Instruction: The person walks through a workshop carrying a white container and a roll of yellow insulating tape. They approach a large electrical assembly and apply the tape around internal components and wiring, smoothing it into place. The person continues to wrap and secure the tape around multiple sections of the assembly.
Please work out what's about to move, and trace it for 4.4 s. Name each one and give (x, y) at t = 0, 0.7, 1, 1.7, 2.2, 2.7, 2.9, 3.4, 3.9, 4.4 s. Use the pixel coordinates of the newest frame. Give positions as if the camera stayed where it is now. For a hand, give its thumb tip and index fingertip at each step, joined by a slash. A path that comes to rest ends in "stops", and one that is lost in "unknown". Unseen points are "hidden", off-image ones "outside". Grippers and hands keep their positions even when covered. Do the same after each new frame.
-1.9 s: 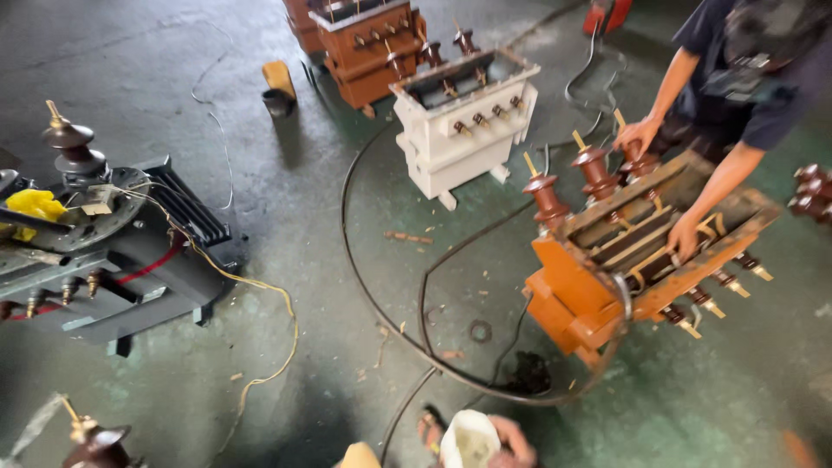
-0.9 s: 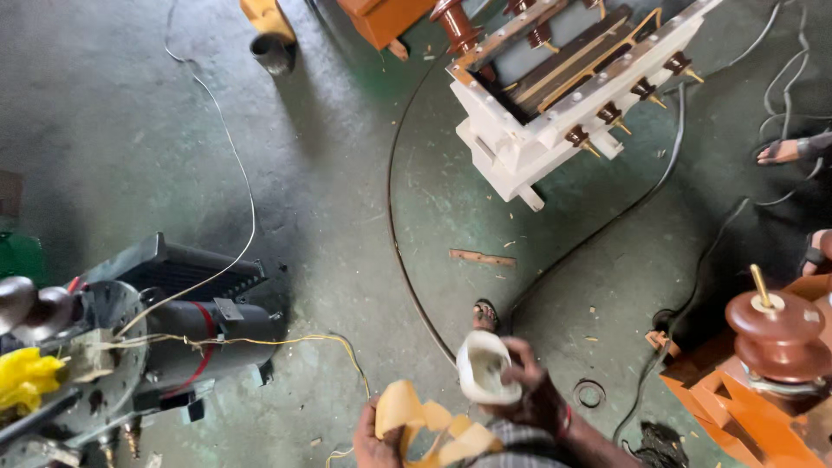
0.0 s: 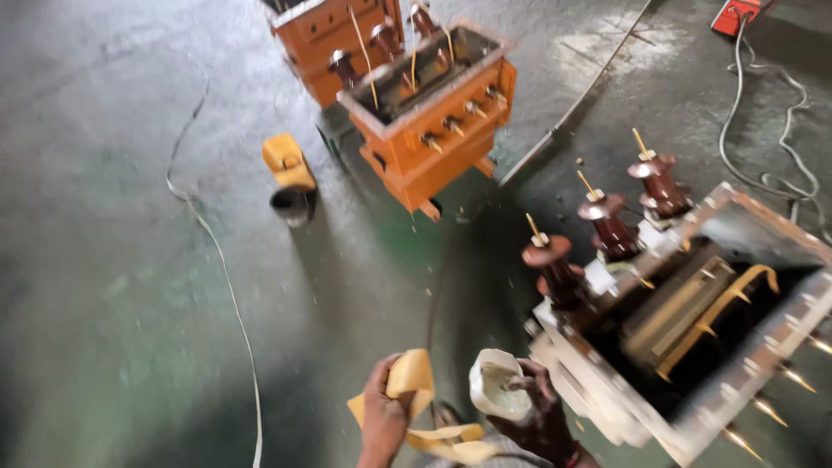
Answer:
white plastic container: (501, 385) (448, 133) (459, 96) (498, 67) (508, 61) (489, 19) stops
yellow insulating tape strip: (411, 387) (360, 203) (340, 162) (344, 107) (321, 144) (388, 94) (384, 75) (357, 95) (367, 117) (464, 106)
left hand: (413, 389)/(406, 361) (359, 195)/(358, 184) (329, 152)/(329, 148) (322, 94)/(326, 106) (311, 140)/(296, 142) (373, 97)/(376, 93) (366, 97)/(377, 94) (351, 115)/(360, 115) (335, 140)/(341, 145) (389, 139)/(389, 130)
right hand: (489, 419)/(511, 386) (442, 175)/(464, 145) (449, 125)/(476, 96) (488, 85)/(519, 65) (497, 87)/(525, 60) (415, 72)/(411, 50) (385, 55)/(369, 49) (365, 91)/(355, 63) (411, 97)/(407, 76) (485, 74)/(482, 81)

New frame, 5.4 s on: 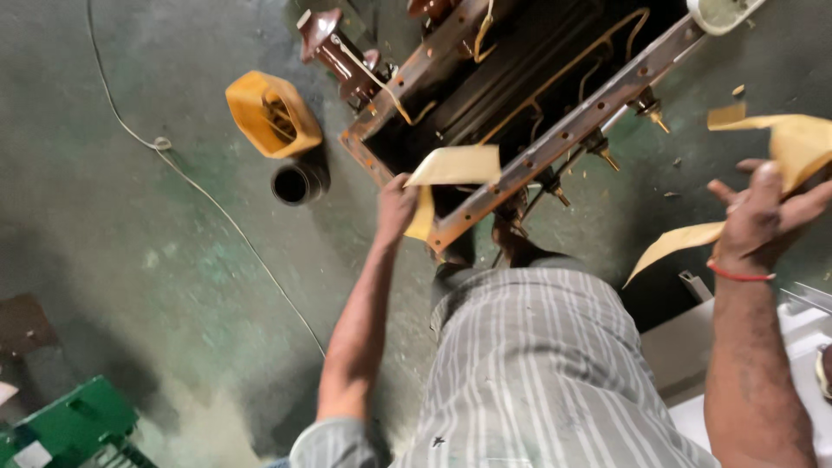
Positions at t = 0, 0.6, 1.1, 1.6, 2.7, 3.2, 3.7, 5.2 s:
yellow insulating tape strip: (786, 146) (499, 294) (469, 322) (481, 282) (506, 261) (518, 242) (520, 246) (558, 266)
yellow insulating tape strip: (449, 166) (425, 218) stops
left hand: (416, 178)/(419, 177) (464, 280)/(467, 229) (394, 303)/(396, 294) (394, 313)/(412, 284) (444, 264)/(444, 273) (455, 247)/(456, 250) (466, 255)/(464, 256) (477, 226)/(460, 191)
right hand: (766, 177)/(805, 155) (481, 313)/(498, 261) (501, 332)/(490, 269) (539, 289)/(546, 246) (568, 240)/(585, 218) (579, 216)/(594, 197) (583, 217)/(595, 196) (603, 290)/(630, 279)

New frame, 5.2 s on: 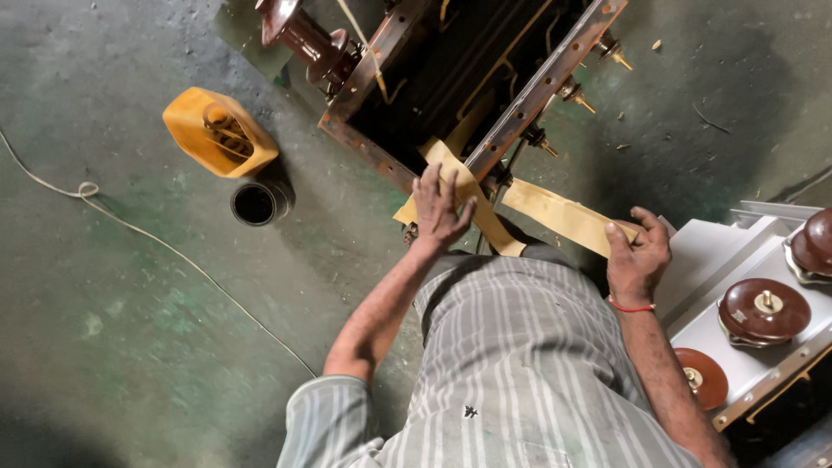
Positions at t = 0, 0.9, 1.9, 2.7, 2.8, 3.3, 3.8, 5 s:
yellow insulating tape strip: (562, 216) (509, 292) (468, 319) (474, 314) (473, 314) (506, 325) (555, 275) (513, 284)
left hand: (474, 195)/(452, 163) (472, 278)/(469, 275) (425, 310)/(431, 310) (443, 299)/(427, 299) (439, 297)/(425, 292) (481, 303)/(470, 287) (529, 294)/(543, 266) (492, 304)/(494, 268)
right hand: (610, 227)/(632, 211) (545, 305)/(552, 276) (514, 331)/(512, 309) (506, 318)/(545, 299) (506, 316)/(535, 303) (529, 337)/(542, 327) (558, 291)/(572, 274) (505, 283)/(519, 220)

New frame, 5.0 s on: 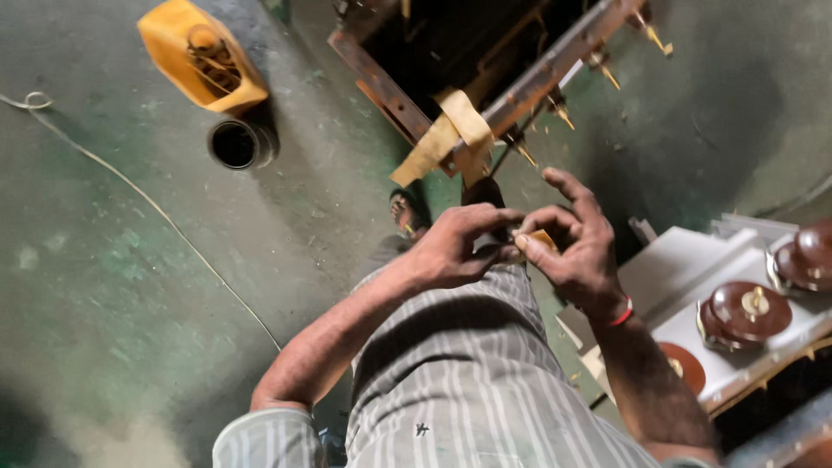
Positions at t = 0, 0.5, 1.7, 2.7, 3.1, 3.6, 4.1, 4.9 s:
yellow insulating tape strip: (536, 241) (456, 238) (480, 257) (514, 186) (500, 204) (508, 177) (533, 127) (437, 157)
left hand: (512, 258)/(518, 221) (454, 223)/(467, 215) (476, 238)/(498, 222) (500, 152)/(507, 151) (475, 184)/(480, 183) (488, 150)/(487, 151) (523, 113)/(521, 120) (433, 153)/(442, 153)
right hand: (524, 241)/(552, 173) (529, 233)/(536, 199) (501, 221)/(501, 198) outside outside outside outside (474, 160)/(453, 116)

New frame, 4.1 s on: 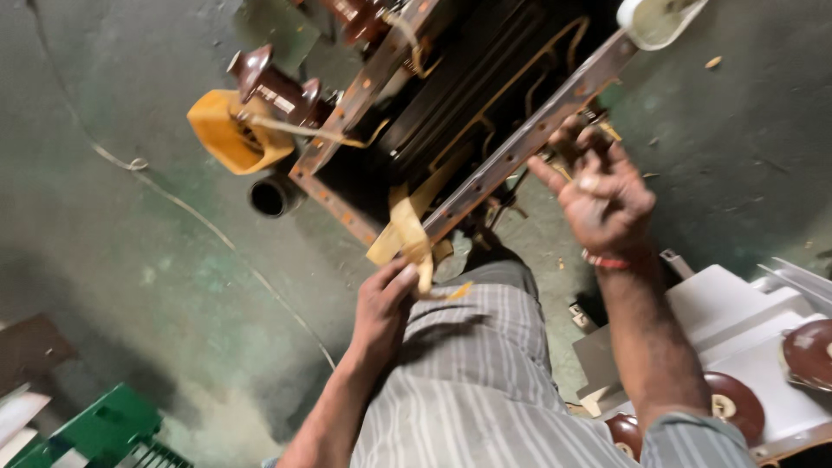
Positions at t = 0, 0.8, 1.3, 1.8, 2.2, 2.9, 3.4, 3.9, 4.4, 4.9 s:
yellow insulating tape strip: (426, 278) (357, 293) (361, 271) (401, 289) (454, 247) (452, 131) (462, 140) (454, 146) (459, 153) (450, 155)
white lead wire with yellow sleeve: (309, 131) (309, 131) (309, 131) (360, 125) (398, 120) (431, 89) (444, 88) (434, 103) (445, 103) (416, 109)
left hand: (410, 273)/(422, 265) (354, 288)/(369, 280) (356, 271)/(367, 260) (373, 151)/(373, 148) (392, 154)/(401, 153) (444, 127)/(443, 124) (457, 134)/(452, 119) (449, 131)/(449, 119) (465, 137)/(475, 119) (459, 145)/(471, 128)
right hand: (587, 186)/(589, 138) (384, 297)/(358, 270) (363, 294)/(390, 265) (403, 289)/(437, 272) (459, 245)/(488, 218) (452, 129)/(456, 112) (449, 139)/(460, 113) (442, 148)/(459, 122) (445, 158)/(473, 121) (421, 129)/(440, 107)

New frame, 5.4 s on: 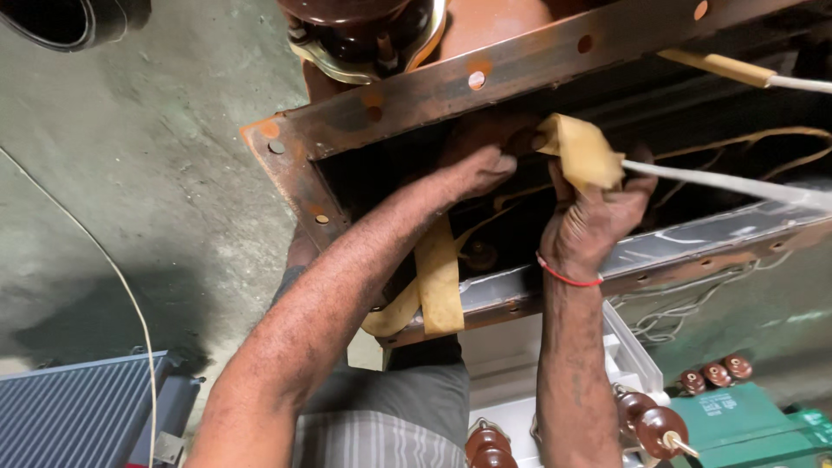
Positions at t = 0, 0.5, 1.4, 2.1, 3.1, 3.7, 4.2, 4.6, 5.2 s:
yellow insulating tape strip: (582, 149) (615, 86) (577, 119) (529, 191) (576, 95) (572, 143) (529, 179) (529, 185) (547, 107)
white lead wire with yellow sleeve: (695, 177) (685, 168) (674, 158) (681, 197) (666, 205) (647, 212) (671, 215) (670, 219) (669, 193)
left hand: (527, 155)/(546, 118) (533, 141)/(530, 81) (519, 173)/(549, 133) (523, 192)/(537, 165) (516, 154)/(513, 155) (523, 131)/(538, 108) (529, 164)/(552, 151) (515, 189)/(543, 163) (516, 155)/(535, 143)
right hand: (589, 167)/(633, 151) (572, 149)/(637, 113) (560, 157)/(629, 129) (527, 209)/(607, 182) (545, 185)/(664, 178) (519, 168)/(618, 139) (542, 174)/(651, 161) (542, 176)/(657, 161) (537, 176)/(654, 175)

